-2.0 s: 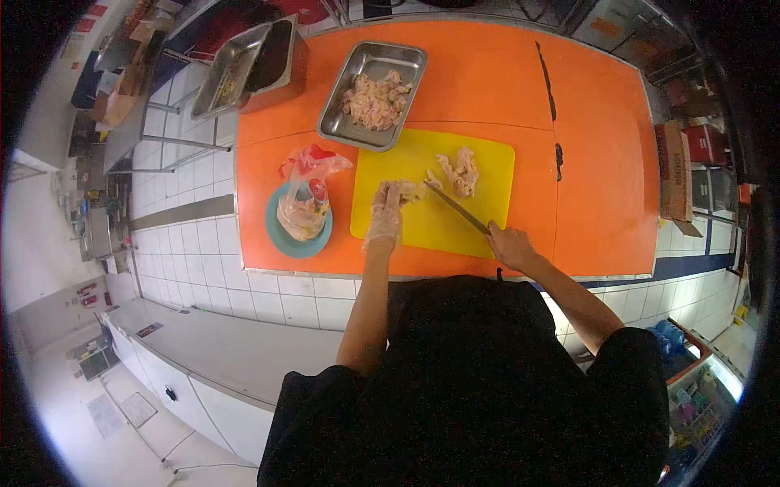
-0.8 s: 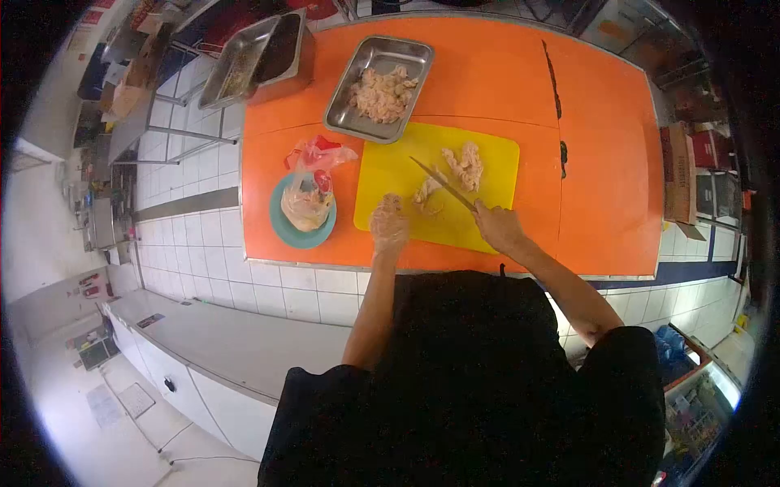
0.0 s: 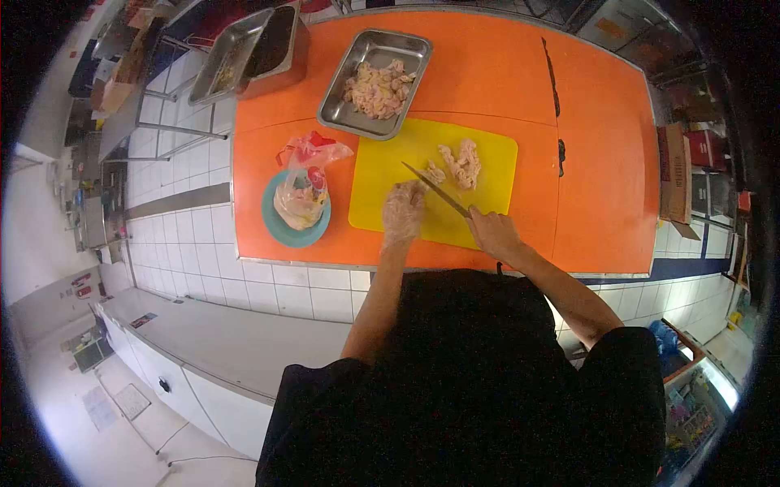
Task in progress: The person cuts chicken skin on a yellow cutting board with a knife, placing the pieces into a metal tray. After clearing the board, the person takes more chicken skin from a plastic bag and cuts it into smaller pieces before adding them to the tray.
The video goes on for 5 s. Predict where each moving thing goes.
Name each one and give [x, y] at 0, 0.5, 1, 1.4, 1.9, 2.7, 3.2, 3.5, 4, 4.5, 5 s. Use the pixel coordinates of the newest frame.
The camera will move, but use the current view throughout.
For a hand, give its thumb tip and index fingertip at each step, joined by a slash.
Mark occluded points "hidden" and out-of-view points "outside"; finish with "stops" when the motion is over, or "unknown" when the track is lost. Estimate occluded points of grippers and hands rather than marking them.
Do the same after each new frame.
large kitchen knife: [447, 198] [409, 174] [463, 212] [407, 171] [455, 202] [467, 211] [433, 202] [394, 177] [428, 198] [429, 198] [446, 213]
piece of raw chicken skin: [420, 185] [419, 182] [418, 187] [415, 183] [419, 190] [415, 192] [411, 196] [409, 196] [408, 195] [409, 194] [403, 209]
left hand: [416, 188]/[412, 183] [423, 188]/[421, 183] [419, 187]/[416, 187] [421, 189]/[416, 189] [420, 189]/[414, 186] [404, 189]/[401, 186] [413, 197]/[411, 195] [418, 198]/[414, 198] [411, 196]/[407, 194] [412, 194]/[408, 193] [401, 212]/[396, 207]
right hand: [469, 217]/[477, 212] [442, 193]/[443, 184] [490, 234]/[492, 224] [438, 188]/[434, 177] [478, 225]/[484, 218] [489, 232]/[496, 224] [458, 217]/[463, 210] [423, 191]/[423, 182] [458, 215]/[458, 205] [457, 213]/[459, 205] [472, 233]/[478, 224]

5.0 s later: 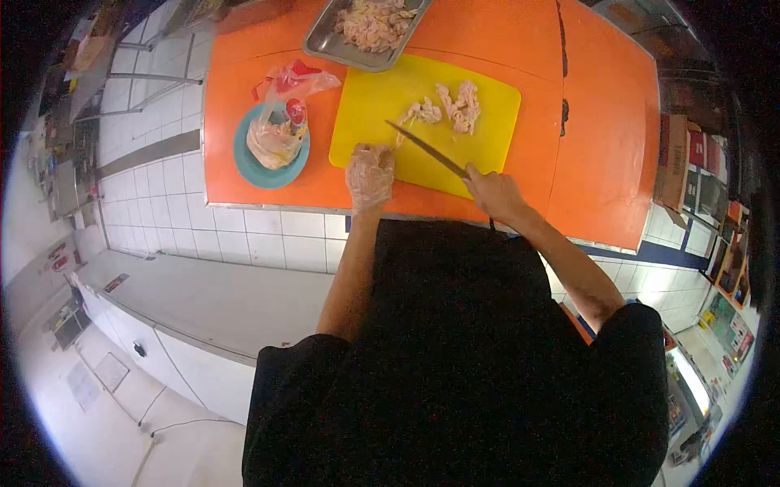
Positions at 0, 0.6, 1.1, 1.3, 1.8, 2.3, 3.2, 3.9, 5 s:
large kitchen knife: [440, 156] [386, 135] [480, 136] [496, 141] [528, 145] [533, 147] [525, 146] [453, 130] [446, 136]
piece of raw chicken skin: [392, 147] [389, 142] [423, 113] [428, 112] [398, 130] hidden hidden hidden hidden
piece of raw chicken skin: [467, 99] [467, 99] [467, 99] [467, 99] [467, 99] [467, 99] [463, 91] [394, 127] [411, 132]
left hand: [390, 150]/[384, 145] [394, 150]/[392, 145] [394, 149]/[388, 137] [434, 118]/[426, 94] [411, 131]/[414, 127] outside [465, 72]/[470, 62] [392, 131]/[390, 120] [426, 122]/[412, 124]
right hand: [467, 180]/[474, 171] [413, 149]/[417, 138] [496, 168]/[503, 162] [502, 169]/[509, 162] [521, 161]/[522, 161] [526, 159]/[523, 163] [512, 169]/[517, 165] [473, 160]/[478, 155] [466, 162]/[474, 159]

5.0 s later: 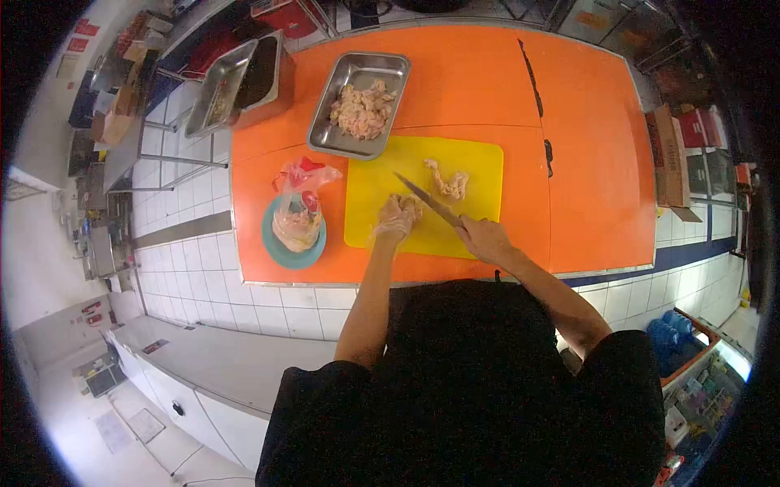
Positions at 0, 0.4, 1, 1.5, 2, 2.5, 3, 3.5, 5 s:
large kitchen knife: [439, 207] [433, 208] [415, 203] [404, 199] [454, 223] [439, 210] [451, 194] [449, 192] [422, 204]
piece of raw chicken skin: [409, 208] [407, 209] [406, 210] [405, 207] [402, 206] [399, 207] [384, 195] [388, 188] [404, 196]
left hand: [420, 197]/[410, 200] [410, 201]/[402, 194] [414, 208]/[408, 206] [412, 209]/[413, 210] [409, 211]/[403, 207] [409, 215]/[404, 211] [362, 187]/[362, 187] [378, 170]/[373, 161] [407, 206]/[403, 199]
right hand: [459, 227]/[467, 222] [460, 229]/[464, 221] [440, 215]/[439, 206] [429, 210]/[429, 201] [479, 239]/[485, 231] [459, 230]/[466, 224] [471, 214]/[479, 210] [470, 214]/[477, 209] [445, 221]/[442, 205]

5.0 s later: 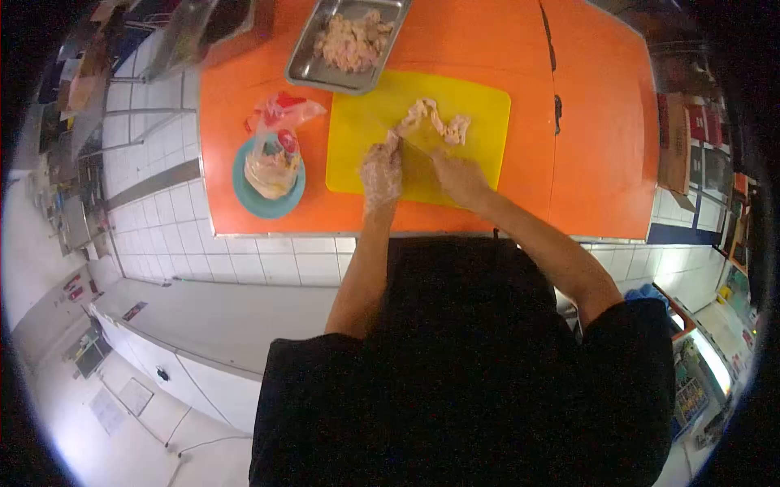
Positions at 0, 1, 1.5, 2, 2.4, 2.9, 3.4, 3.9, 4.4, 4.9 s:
large kitchen knife: [417, 146] [402, 140] [432, 157] [420, 152] [380, 128] [452, 169] [415, 173] [387, 158] [454, 171] [486, 140]
piece of raw chicken skin: [397, 136] [390, 147] [389, 152] [388, 156] [387, 152] [391, 156] [385, 161] [390, 160] [391, 159] [398, 147]
left hand: [401, 147]/[395, 139] [399, 158]/[400, 146] [391, 157]/[392, 139] [393, 164]/[400, 145] [392, 162]/[397, 147] [395, 157]/[391, 150] [386, 166]/[383, 165] [389, 164]/[385, 163] [393, 166]/[387, 164] [398, 147]/[393, 139]
right hand: [441, 167]/[439, 149] [433, 158]/[437, 150] [460, 179]/[464, 168] [447, 175]/[453, 166] [414, 146]/[414, 134] [477, 194]/[485, 187] [438, 187]/[444, 177] [421, 172]/[419, 162] [474, 190]/[482, 180] [499, 174]/[508, 161]

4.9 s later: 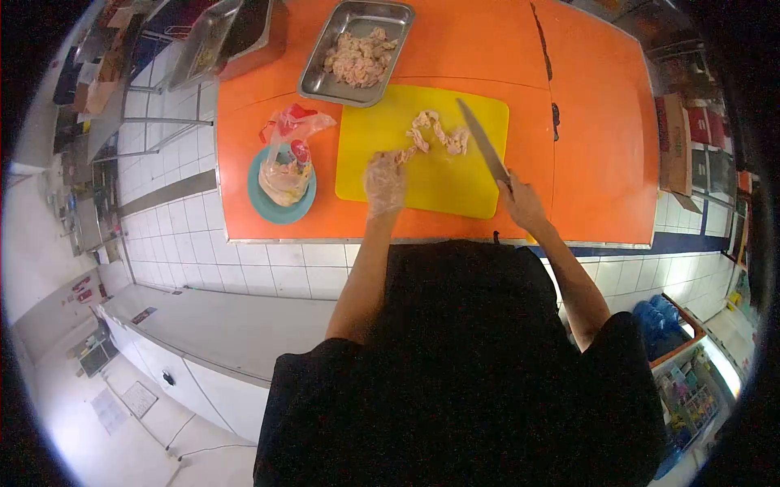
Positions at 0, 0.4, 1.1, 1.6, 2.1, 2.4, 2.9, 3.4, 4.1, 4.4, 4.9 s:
large kitchen knife: [486, 149] [539, 162] [540, 159] [539, 158] [538, 159] [538, 159] [538, 158] [536, 158] [468, 147] [463, 146] [442, 159]
piece of raw chicken skin: [402, 156] [428, 122] [419, 114] [403, 130] [306, 15] hidden hidden hidden hidden hidden hidden
piece of raw chicken skin: [452, 141] [452, 141] [452, 141] [452, 141] [452, 141] [452, 141] [438, 137] [403, 140] [399, 137] [402, 143] [392, 154]
small scrap of chicken skin: hidden hidden hidden hidden hidden hidden [457, 152] [455, 129] stops
left hand: [402, 155]/[398, 149] [428, 131]/[432, 113] [428, 113]/[428, 111] [413, 120]/[414, 123] [343, 11]/[330, 2] [456, 133]/[462, 113] [444, 124]/[446, 130] [396, 136]/[398, 152] [412, 133]/[403, 126] [411, 135]/[403, 131] [399, 150]/[384, 137]
right hand: [499, 181]/[508, 169] [534, 174]/[532, 177] [535, 170]/[534, 174] [534, 171]/[531, 178] [534, 169]/[534, 173] [534, 170]/[532, 176] [534, 169]/[533, 176] [530, 172]/[529, 176] [487, 170]/[494, 167] [477, 172]/[483, 166] [464, 180]/[472, 175]

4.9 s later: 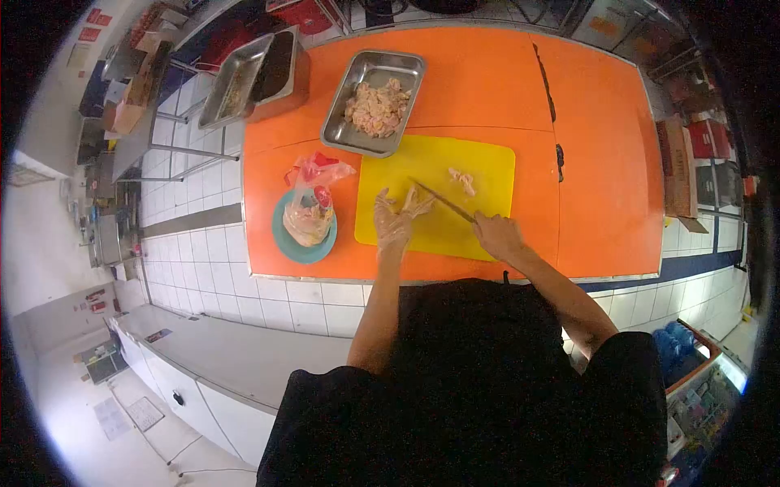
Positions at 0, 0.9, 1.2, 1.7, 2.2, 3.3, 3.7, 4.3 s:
large kitchen knife: [453, 206] [455, 195] [439, 205] [397, 186] [467, 226] [472, 187] [445, 215] [396, 188]
left hand: [413, 199]/[400, 186] [397, 206]/[383, 203] [406, 200]/[405, 197] [410, 199]/[412, 187] [410, 197]/[407, 196] [418, 193]/[411, 199] [406, 204]/[393, 202] [420, 206]/[416, 207]
right hand: [474, 225]/[482, 220] [477, 214]/[485, 210] [470, 227]/[470, 213] [425, 196]/[418, 182] [495, 248]/[495, 237] [490, 213]/[496, 209] [471, 234]/[477, 228] [428, 202]/[418, 185]

